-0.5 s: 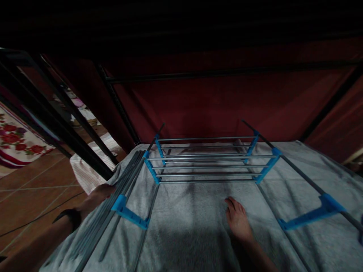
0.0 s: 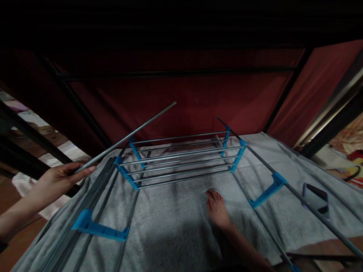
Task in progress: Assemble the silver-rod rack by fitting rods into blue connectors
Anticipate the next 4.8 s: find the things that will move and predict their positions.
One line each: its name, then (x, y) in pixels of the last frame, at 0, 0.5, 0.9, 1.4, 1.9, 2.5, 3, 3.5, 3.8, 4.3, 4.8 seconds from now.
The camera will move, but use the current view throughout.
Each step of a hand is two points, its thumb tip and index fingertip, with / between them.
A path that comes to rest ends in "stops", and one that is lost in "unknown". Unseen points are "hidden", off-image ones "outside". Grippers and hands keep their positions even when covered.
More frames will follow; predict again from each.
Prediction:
silver metal rod: (126, 138) (129, 165) (168, 172) (182, 184) (187, 196) (198, 210) (198, 216) (198, 216) (197, 217) (199, 217) (193, 217)
left hand: (92, 162)/(92, 170) (149, 169)/(151, 170) (177, 175)/(176, 178) (182, 187)/(183, 189) (201, 199)/(201, 200) (205, 216)/(210, 211) (206, 223)/(211, 216) (204, 222)/(208, 215) (204, 222)/(208, 216) (204, 223)/(208, 216) (198, 224)/(205, 215)
right hand: (210, 202)/(205, 194) (209, 201)/(204, 194) (210, 202)/(204, 193) (210, 202)/(204, 194) (215, 207)/(206, 205) (224, 221)/(217, 223) (226, 218)/(219, 213) (223, 217)/(215, 211) (223, 217)/(215, 211) (223, 216)/(216, 212) (223, 219)/(212, 212)

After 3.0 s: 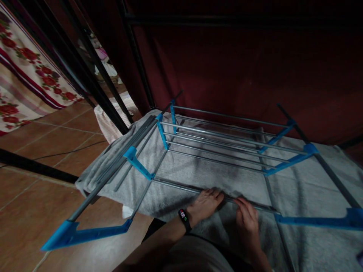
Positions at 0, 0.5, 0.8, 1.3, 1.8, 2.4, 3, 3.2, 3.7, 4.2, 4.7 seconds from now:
silver metal rod: (211, 193) (211, 193) (210, 194) (211, 195) (205, 192) (199, 191) stops
left hand: (216, 203)/(223, 200) (215, 201)/(221, 198) (215, 201)/(221, 198) (215, 202)/(221, 199) (208, 199)/(218, 197) (213, 197)/(217, 195) stops
right hand: (239, 210)/(232, 202) (236, 208)/(229, 199) (236, 208)/(230, 199) (236, 207)/(230, 199) (235, 209)/(227, 198) (282, 231)/(284, 226) (276, 223)/(275, 218) (277, 224)/(274, 217) (276, 224)/(274, 216) (274, 222)/(273, 216) (272, 222)/(272, 218)

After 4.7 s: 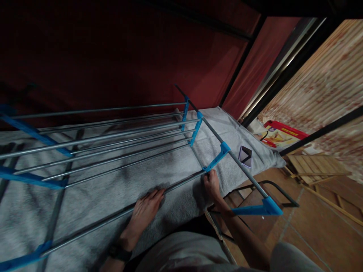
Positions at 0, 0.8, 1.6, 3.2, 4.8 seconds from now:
left hand: (160, 197)/(165, 190) (121, 222)/(127, 212) (49, 257)/(51, 252) (55, 270)/outside (72, 191)/(68, 185)
right hand: (206, 177)/(206, 174) (207, 177)/(210, 175) (208, 175)/(209, 174) (206, 184)/(207, 180) (124, 171)/(121, 171)

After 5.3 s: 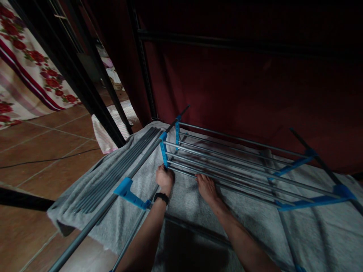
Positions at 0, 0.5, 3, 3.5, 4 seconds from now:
right hand: (199, 180)/(195, 177) (198, 179)/(195, 178) (221, 241)/(222, 231) (205, 235)/(204, 227) (192, 232)/(193, 229)

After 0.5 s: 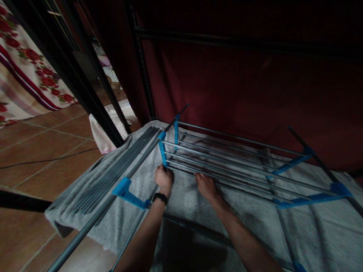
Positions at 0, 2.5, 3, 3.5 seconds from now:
right hand: (197, 179)/(194, 177) (220, 240)/(221, 230) (204, 234)/(203, 226) (191, 231)/(192, 228)

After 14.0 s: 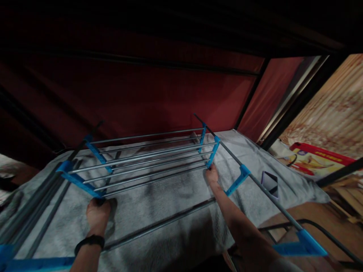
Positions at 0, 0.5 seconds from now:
left hand: (111, 198)/(105, 201) (118, 197)/(114, 190)

